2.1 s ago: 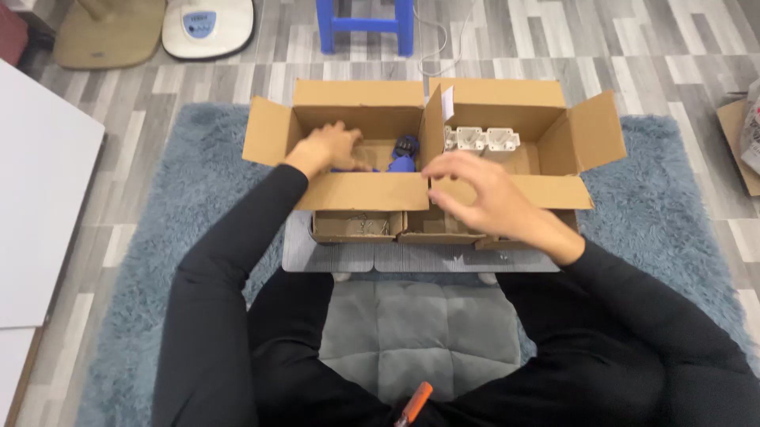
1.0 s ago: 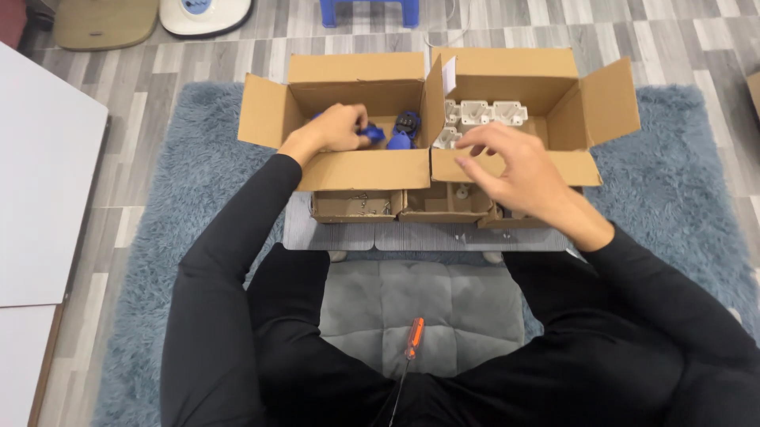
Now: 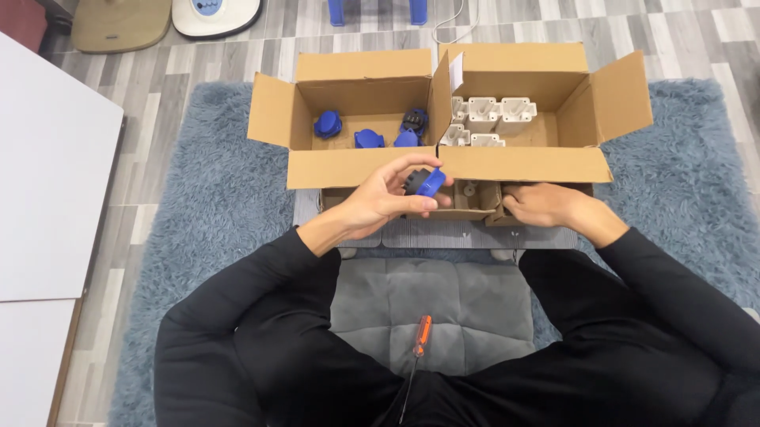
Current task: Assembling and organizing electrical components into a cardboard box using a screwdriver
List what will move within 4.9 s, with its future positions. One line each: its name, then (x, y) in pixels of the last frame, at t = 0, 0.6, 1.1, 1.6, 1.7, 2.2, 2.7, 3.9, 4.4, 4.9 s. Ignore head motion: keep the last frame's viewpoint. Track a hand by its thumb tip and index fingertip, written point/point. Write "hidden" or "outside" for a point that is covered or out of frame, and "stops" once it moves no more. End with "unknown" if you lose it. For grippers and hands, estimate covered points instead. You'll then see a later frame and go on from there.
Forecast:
blue socket with flip lid and black back: (425, 183) (424, 177) (426, 179) (424, 175) (425, 174) (437, 176) (438, 181) (442, 183) (445, 185) (433, 176)
black rubber gasket: hidden hidden hidden (490, 165) (484, 159) (457, 172) (441, 182) (443, 184) (445, 186) (435, 174)
left hand: (435, 208)/(441, 160) (430, 198)/(432, 149) (433, 207)/(433, 149) (430, 203)/(426, 152) (431, 201)/(425, 144) (417, 164)/(436, 142) (422, 166)/(436, 146) (428, 173)/(443, 148) (428, 175)/(444, 152) (416, 162)/(432, 141)
right hand: (502, 197)/(510, 203) (503, 194)/(506, 182) (520, 191)/(522, 189) (507, 163)/(501, 156) (505, 160)/(495, 149) (473, 177)/(461, 167) (462, 180)/(445, 174) (466, 170)/(458, 162) (462, 175)/(458, 167) (453, 193)/(448, 188)

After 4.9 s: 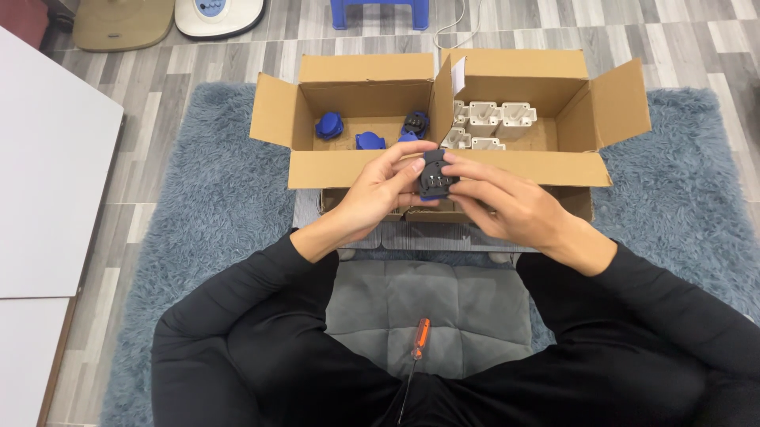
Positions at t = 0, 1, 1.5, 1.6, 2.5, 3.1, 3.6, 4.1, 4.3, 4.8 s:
blue socket with flip lid and black back: (435, 177) (445, 185) (452, 180) (452, 180) (448, 183) (448, 187) (447, 190) (452, 188) (449, 191) (447, 196)
black rubber gasket: (437, 174) (445, 183) (453, 178) (453, 178) (448, 182) (450, 187) (448, 191) (454, 189) (449, 191) (447, 196)
left hand: (417, 163)/(434, 143) (424, 166)/(437, 156) (441, 193)/(444, 183) (441, 192)/(443, 185) (449, 212)/(429, 189) (448, 215)/(430, 173) (447, 213)/(440, 161) (448, 216)/(439, 168) (432, 179)/(435, 173) (430, 186)/(426, 191)
right hand: (454, 194)/(450, 189) (446, 206)/(458, 190) (451, 202)/(463, 185) (453, 200)/(464, 183) (457, 205)/(463, 198) (478, 174)/(473, 161) (464, 177)/(464, 173) (472, 177)/(474, 170) (468, 181)/(471, 174) (460, 180)/(465, 164)

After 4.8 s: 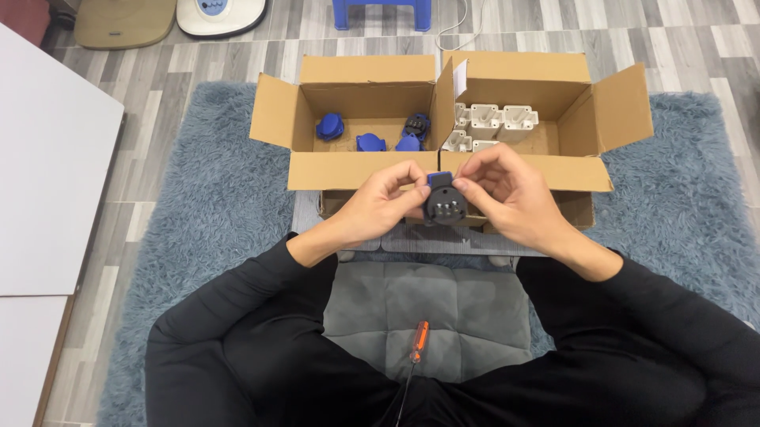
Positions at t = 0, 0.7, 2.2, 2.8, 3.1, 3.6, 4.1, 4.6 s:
blue socket with flip lid and black back: (445, 199) (418, 174) (442, 191) (424, 189) (413, 181) stops
black rubber gasket: (445, 199) (418, 172) hidden hidden hidden hidden hidden hidden
white plastic socket housing: (519, 119) (515, 123) (446, 192) (425, 188) (416, 184) (423, 192) stops
left hand: (428, 189)/(425, 194) (404, 159)/(391, 170) (442, 217)/(444, 167) (433, 180)/(435, 154) (423, 169)/(425, 153) (420, 167)/(434, 158) stops
right hand: (458, 184)/(464, 168) (524, 146)/(520, 122) (442, 214)/(457, 159) (429, 212)/(442, 165) (434, 214)/(436, 209) (419, 207)/(430, 218) (404, 202)/(400, 214) (412, 208)/(409, 211)

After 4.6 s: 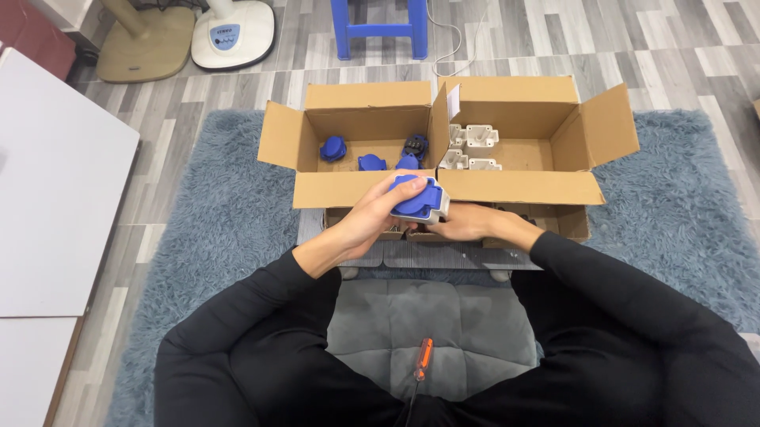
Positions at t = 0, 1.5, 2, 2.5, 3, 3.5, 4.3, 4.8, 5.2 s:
blue socket with flip lid and black back: (416, 197) (408, 190) (418, 202) (422, 212) (413, 190) (457, 268) (436, 282) (442, 269) (439, 265)
white plastic socket housing: (423, 205) (414, 192) (417, 181) (419, 190) (421, 198) (453, 269) (445, 273) (441, 275) (438, 271)
orange-handled screwdriver: (422, 372) (422, 372) (422, 372) (422, 372) (422, 372) (426, 371) (434, 264) (438, 192) (407, 205)
left hand: (420, 182)/(432, 176) (416, 177)/(424, 165) (433, 204)/(421, 167) (444, 221)/(429, 175) (421, 179)/(426, 173) (456, 297)/(473, 255) (431, 297)/(432, 269) (433, 282)/(442, 251) (444, 270)/(459, 250)
right hand: (414, 224)/(411, 227) (447, 198)/(443, 181) (448, 181)/(444, 185) (440, 180)/(428, 207) outside/(416, 408) (429, 369)/(429, 358) (455, 273)/(445, 262) (462, 190)/(472, 157) (411, 216)/(419, 193)

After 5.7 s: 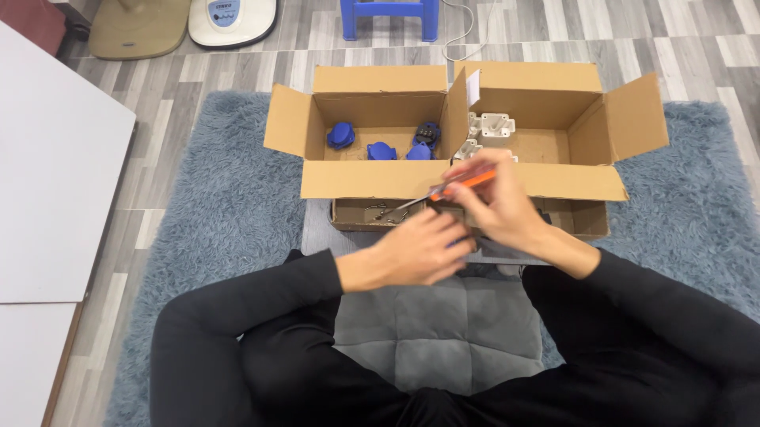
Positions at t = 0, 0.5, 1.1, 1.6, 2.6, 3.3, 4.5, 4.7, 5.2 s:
orange-handled screwdriver: (439, 192) (520, 157) (533, 150) (542, 152) (542, 161) (493, 199) (472, 208) (469, 212) (474, 216)
small metal screw: (378, 218) (408, 174) (413, 167) (422, 169) (428, 202) (455, 232) (452, 243) stops
left hand: (465, 263)/(472, 242) (406, 158)/(418, 153) (409, 171)/(417, 167) (405, 184)/(411, 177) (427, 211)/(432, 201) (419, 282)/(439, 249) (440, 270)/(450, 236) stops
right hand: (449, 189)/(466, 164) (552, 143)/(579, 125) (569, 137)/(598, 127) (577, 136)/(607, 121) (568, 148)/(614, 93) (499, 192)/(513, 148) (481, 203)/(455, 158) (469, 209)/(447, 164) (482, 223)/(446, 166)

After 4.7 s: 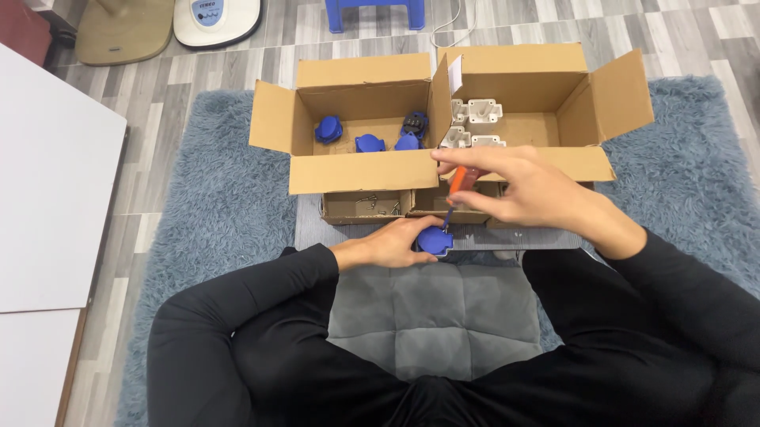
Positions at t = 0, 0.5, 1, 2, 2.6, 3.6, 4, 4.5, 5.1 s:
orange-handled screwdriver: (455, 196) (460, 200) (461, 199) (456, 203) (453, 203) (449, 202) (470, 181) (425, 187) (430, 181)
left hand: (434, 259)/(446, 225) (433, 259)/(447, 226) (433, 260)/(446, 226) (435, 259)/(445, 224) (443, 266)/(444, 224) (431, 273)/(436, 224) (426, 268)/(430, 229) (427, 265)/(436, 227) (441, 218)/(435, 201)
right hand: (459, 194)/(435, 151) (473, 208)/(434, 153) (434, 204)/(435, 160) (466, 207)/(424, 157) (462, 208)/(427, 158) (442, 211)/(437, 167) (475, 168)/(488, 109) (436, 193)/(444, 173) (441, 179)/(449, 158)

